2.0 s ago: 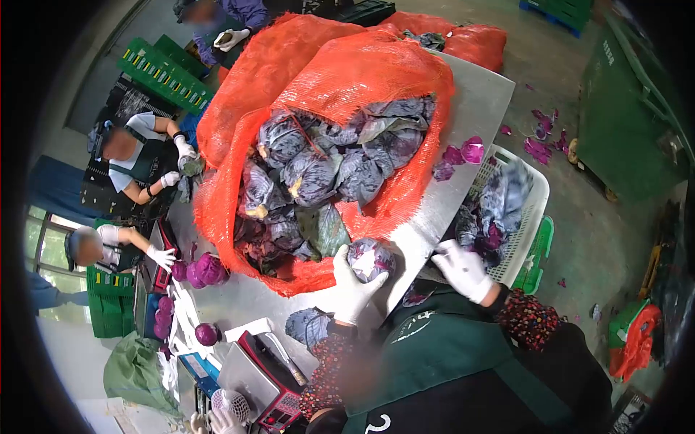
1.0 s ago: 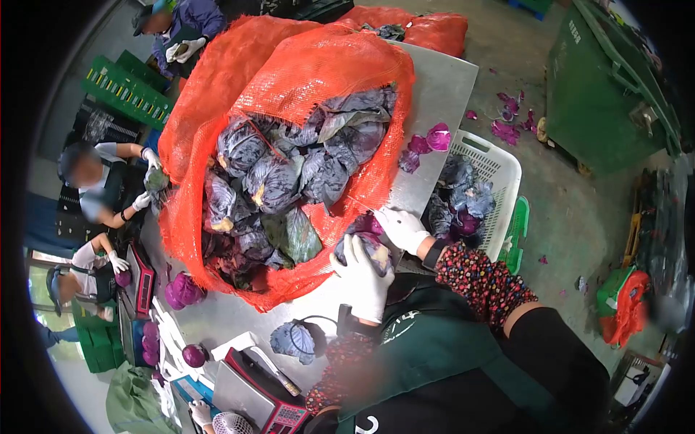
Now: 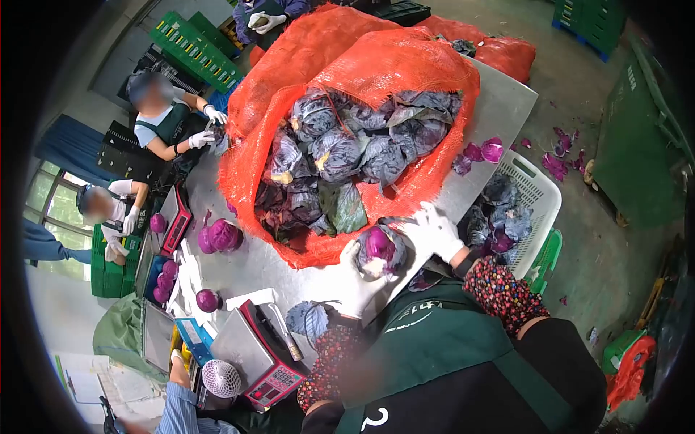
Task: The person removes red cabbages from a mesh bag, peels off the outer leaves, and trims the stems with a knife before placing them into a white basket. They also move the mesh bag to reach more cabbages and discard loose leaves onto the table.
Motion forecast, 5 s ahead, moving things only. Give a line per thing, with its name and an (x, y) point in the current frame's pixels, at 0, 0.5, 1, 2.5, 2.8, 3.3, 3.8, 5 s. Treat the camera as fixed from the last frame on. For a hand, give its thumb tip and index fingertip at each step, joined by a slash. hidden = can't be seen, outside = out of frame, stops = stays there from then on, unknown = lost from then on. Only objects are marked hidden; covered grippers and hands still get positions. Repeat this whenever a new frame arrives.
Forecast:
red cabbage: (379, 252) (382, 242) (383, 239) (389, 241) (388, 263) (389, 261) (405, 245) (414, 237)
small knife: (400, 220) (385, 236) (394, 222) (395, 204) (427, 196) (425, 204) (439, 210) (398, 229)
purple cabbage leaf: hidden hidden hidden (400, 223) (409, 227) (405, 223) (432, 216) (445, 198)
left hand: (390, 274)/(358, 244) (400, 259)/(364, 227) (400, 253)/(362, 225) (402, 256)/(379, 227) (393, 293)/(373, 268) (366, 255)/(379, 255) (411, 272)/(398, 231) (428, 262)/(398, 224)
right hand: (414, 224)/(418, 211) (400, 250)/(405, 225) (402, 233)/(401, 224) (408, 218)/(412, 221) (425, 218)/(427, 224) (428, 219)/(431, 219) (444, 219)/(447, 220) (422, 238)/(421, 215)

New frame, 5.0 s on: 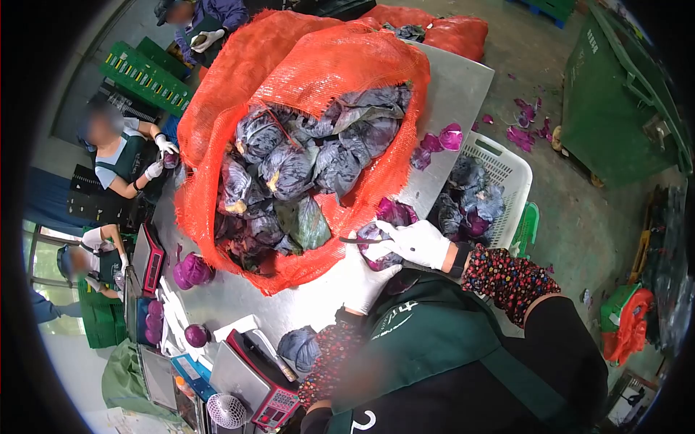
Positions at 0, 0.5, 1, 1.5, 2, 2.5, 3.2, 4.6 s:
red cabbage: (379, 245) (384, 252) (390, 251) (376, 246) (380, 245) (381, 245) (378, 244) (373, 263)
small knife: (361, 241) (362, 234) (364, 227) (387, 248) (386, 211) (371, 204) (380, 233) (387, 215)
left hand: (398, 269)/(360, 235) (403, 281)/(359, 241) (405, 278)/(369, 233) (398, 265)/(357, 234) (400, 264)/(376, 236) (395, 270)/(366, 232) (393, 263)/(351, 229) (392, 281)/(347, 257)
right hand: (387, 246)/(382, 222) (420, 187)/(421, 182) (398, 235)/(375, 211) (421, 241)/(419, 227) (401, 246)/(398, 231) (385, 239)/(387, 235) (406, 250)/(407, 224) (394, 230)/(398, 217)

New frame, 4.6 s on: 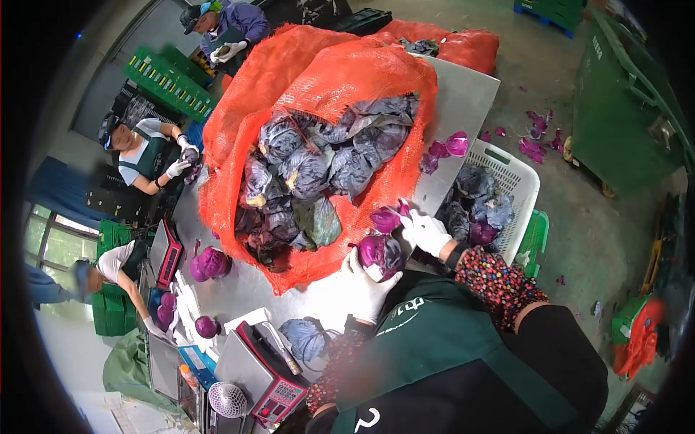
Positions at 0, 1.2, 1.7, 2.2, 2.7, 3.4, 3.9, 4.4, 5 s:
red cabbage: (380, 256) (385, 241) (382, 241) (366, 248) (334, 253) (327, 248) (253, 296) (211, 304) (211, 304)
red cabbage: (351, 171) (351, 171) (351, 171) (351, 171) (351, 171) (351, 171) (351, 171) (341, 177) (361, 194)
small knife: (395, 214) (426, 194) (387, 217) (387, 212) (422, 191) (453, 195) (390, 227) (373, 199) (352, 165)
purple cabbage leaf: hidden hidden hidden (392, 231) (393, 230) (409, 245) hidden hidden hidden
left hand: (398, 274)/(356, 249) (403, 260)/(363, 231) (401, 262)/(360, 230) (387, 268)/(349, 236) (312, 263)/(325, 248) (301, 263)/(328, 236) (239, 311)/(252, 292) (325, 197)/(319, 192) (353, 191)/(344, 186)
right hand: (402, 227)/(406, 217) (427, 212)/(420, 221) (396, 243)/(398, 234) (397, 233)/(402, 239) (419, 213)/(422, 219) (458, 219)/(461, 203) (401, 242)/(401, 233) (351, 175)/(349, 163) (378, 198)/(357, 171)

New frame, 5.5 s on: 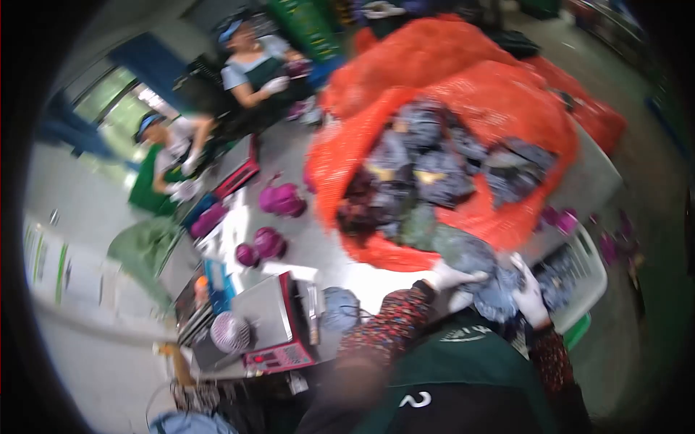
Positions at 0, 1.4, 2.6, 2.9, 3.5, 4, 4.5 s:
red cabbage: (471, 258) (462, 274) (453, 281) (456, 277) (461, 274) (458, 278) (466, 276)
small knife: hidden (487, 274) (522, 283) (510, 281) (485, 277) (462, 274) (489, 255)
blue-grey veined cabbage leaf: hidden hidden (513, 247) (495, 255) stops
left hand: (480, 275)/(475, 255) (465, 294)/(454, 256) (455, 297)/(440, 262) (455, 288)/(445, 266) (462, 292)/(456, 252) (464, 295)/(448, 258) (474, 293)/(461, 258)
right hand: (517, 288)/(513, 259) (497, 302)/(503, 282) (519, 285)/(517, 285) (521, 288)/(525, 277) (521, 261)/(522, 264) (474, 296)/(480, 275) (480, 274)/(477, 267)

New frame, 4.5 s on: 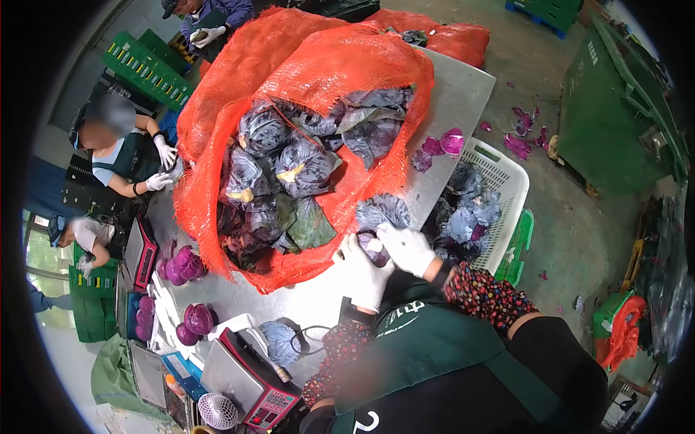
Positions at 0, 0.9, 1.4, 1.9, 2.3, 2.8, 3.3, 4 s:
red cabbage: (372, 248) (352, 262) (368, 255) (373, 248) (357, 266) (362, 258) (356, 264) (367, 266)
small knife: (384, 217) hidden hidden hidden hidden (362, 239) (367, 242) hidden
blue-grey veined cabbage leaf: (383, 213) (398, 225) (402, 217) (402, 217) (426, 202) hidden hidden hidden
left hand: (389, 260)/(355, 235) (359, 278)/(322, 254) (387, 266)/(347, 240) (391, 261)/(354, 237) (374, 280)/(336, 259) (381, 268)/(339, 251) (362, 286)/(330, 262) (384, 280)/(346, 253)
right hand: (385, 239)/(380, 233) (418, 228)/(418, 203) (384, 257)/(378, 230) (384, 236)/(383, 222) (403, 222)/(407, 207) (380, 257)/(375, 242) (389, 246)/(383, 252) (371, 269)/(369, 244)

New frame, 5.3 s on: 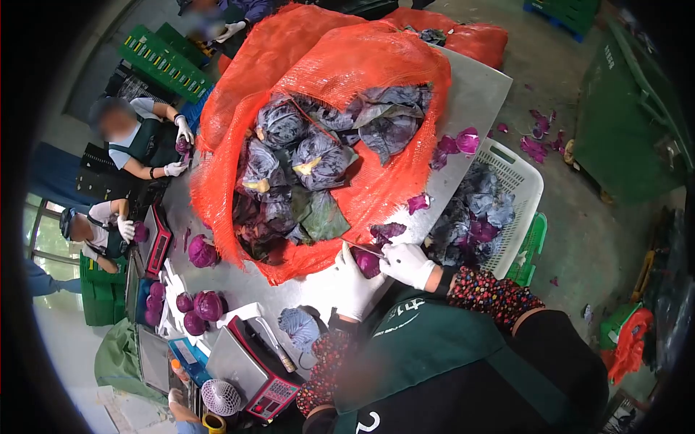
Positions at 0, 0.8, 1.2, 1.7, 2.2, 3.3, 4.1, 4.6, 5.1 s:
red cabbage: (368, 260) (375, 249) (370, 260) (400, 259) (440, 259) (357, 236) (259, 277) (211, 298) (211, 298)
small knife: (363, 248) (368, 225) (406, 200) (425, 233) (452, 230) (375, 205) (288, 241) (314, 293) hidden
left hand: (385, 271)/(345, 242) (393, 259)/(352, 236) (374, 267)/(348, 245) (416, 280)/(373, 231) (445, 279)/(411, 224) (328, 245)/(389, 249) (234, 286)/(251, 265) (221, 302)/(228, 294) (324, 314)/(292, 300)
right hand: (381, 262)/(387, 255) (385, 244)/(388, 235) (421, 218)/(422, 214) (423, 253)/(431, 233) (470, 245)/(465, 233) (383, 249)/(380, 210) (298, 272)/(294, 261) (330, 299)/(331, 291) (408, 230)/(399, 216)

